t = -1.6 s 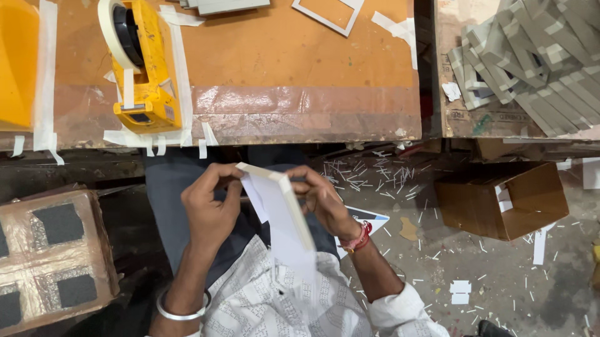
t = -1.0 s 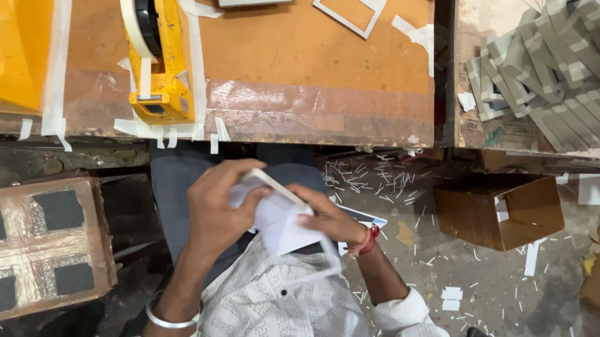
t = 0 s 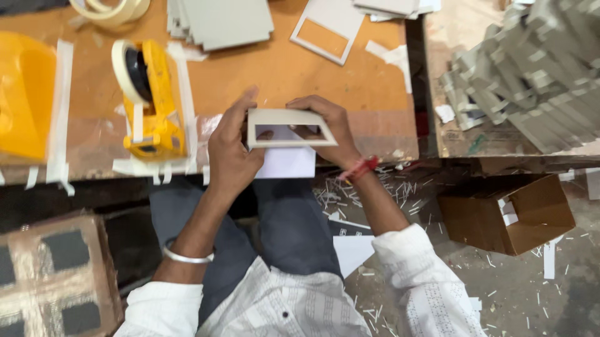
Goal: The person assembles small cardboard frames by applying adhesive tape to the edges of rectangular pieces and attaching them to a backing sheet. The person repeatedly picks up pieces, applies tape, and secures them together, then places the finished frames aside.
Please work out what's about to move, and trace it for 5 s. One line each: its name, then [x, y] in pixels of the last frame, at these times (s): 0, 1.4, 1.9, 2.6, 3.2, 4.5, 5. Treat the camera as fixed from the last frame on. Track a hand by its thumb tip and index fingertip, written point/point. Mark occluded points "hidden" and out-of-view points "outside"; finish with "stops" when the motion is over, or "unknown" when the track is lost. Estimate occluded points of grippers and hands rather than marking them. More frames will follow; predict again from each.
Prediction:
grey cardboard window frame with white inside: [287, 140] [270, 142] [270, 135] [270, 137] [267, 136] [274, 131] [271, 133]
left hand: [268, 134]/[256, 99] [258, 176]/[256, 138] [254, 174]/[249, 153] [244, 175]/[244, 149] [245, 175]/[246, 162] [126, 124]/[130, 128] [122, 176]/[108, 177]
right hand: [292, 125]/[293, 110] [286, 174]/[291, 155] [280, 172]/[285, 155] [280, 170]/[282, 159] [278, 169]/[275, 157] [288, 163]/[272, 160] [288, 166]/[272, 163]

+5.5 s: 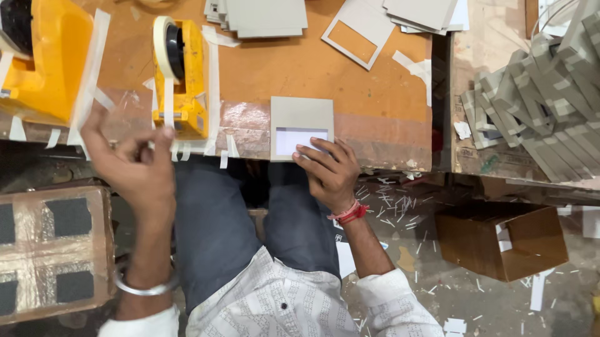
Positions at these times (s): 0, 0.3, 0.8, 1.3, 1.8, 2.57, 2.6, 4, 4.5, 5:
grey cardboard window frame with white inside: [302, 129] [299, 131] [300, 134] [298, 135] [297, 136] [295, 141] [295, 141] [283, 122] stops
small strip of masking tape: [104, 98] [187, 157] [244, 163] [246, 167] [239, 172] [235, 170] [235, 169] [261, 144] hidden hidden
left hand: [160, 121]/[95, 98] [222, 170]/[187, 161] [269, 167]/[246, 165] [270, 165]/[249, 167] [260, 164]/[239, 173] [261, 187]/[241, 168] [260, 186]/[241, 168] [272, 162]/[255, 142] [276, 167]/[259, 142] [279, 162]/[248, 127]
right hand: [308, 162]/[296, 157] [304, 163]/[293, 158] [307, 168]/[293, 161] [304, 167]/[292, 161] [302, 169]/[292, 164] [302, 173]/[290, 168] [301, 173]/[290, 168] [283, 170]/[286, 156] [286, 164]/[281, 158] [289, 162]/[285, 158]

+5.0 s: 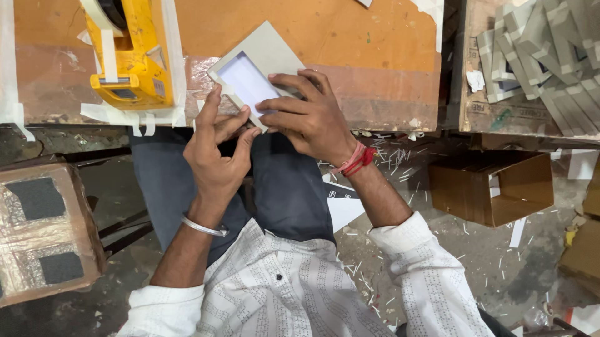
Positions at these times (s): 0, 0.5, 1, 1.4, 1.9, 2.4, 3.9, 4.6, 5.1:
grey cardboard window frame with white inside: [262, 76] [264, 76] [262, 77] [261, 81] [263, 79] [262, 76] [256, 96] [259, 95] [246, 96]
left hand: [259, 128]/[215, 87] [260, 128]/[223, 85] [263, 128]/[235, 95] [263, 129]/[243, 94] [262, 132]/[240, 102] [259, 122]/[256, 134] [246, 148]/[247, 143] [268, 140]/[273, 147] [234, 133]/[230, 139]
right hand: [272, 127]/[266, 123] [264, 138]/[266, 119] [270, 134]/[266, 119] [270, 135]/[268, 120] [272, 132]/[269, 116] [268, 132]/[266, 116] [279, 134]/[270, 132] [283, 134]/[276, 122] [262, 151]/[270, 123]

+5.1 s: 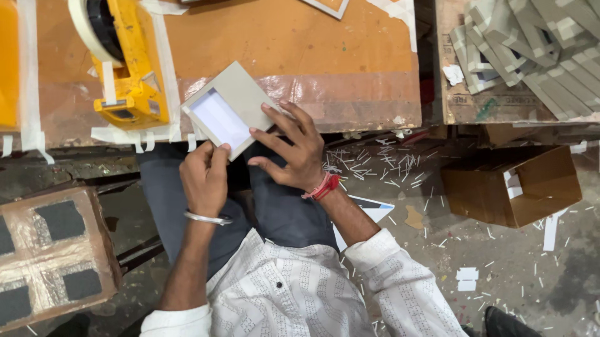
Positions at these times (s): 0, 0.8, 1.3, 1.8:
grey cardboard window frame with white inside: [232, 110] [238, 69] [252, 88] [255, 90]
left hand: [224, 145]/[223, 151] [221, 125]/[208, 113] [229, 124]/[220, 104] [230, 127]/[224, 113]
right hand: [251, 159]/[255, 132] [247, 107]/[249, 95] [242, 131]/[244, 120] [269, 137]/[261, 97]

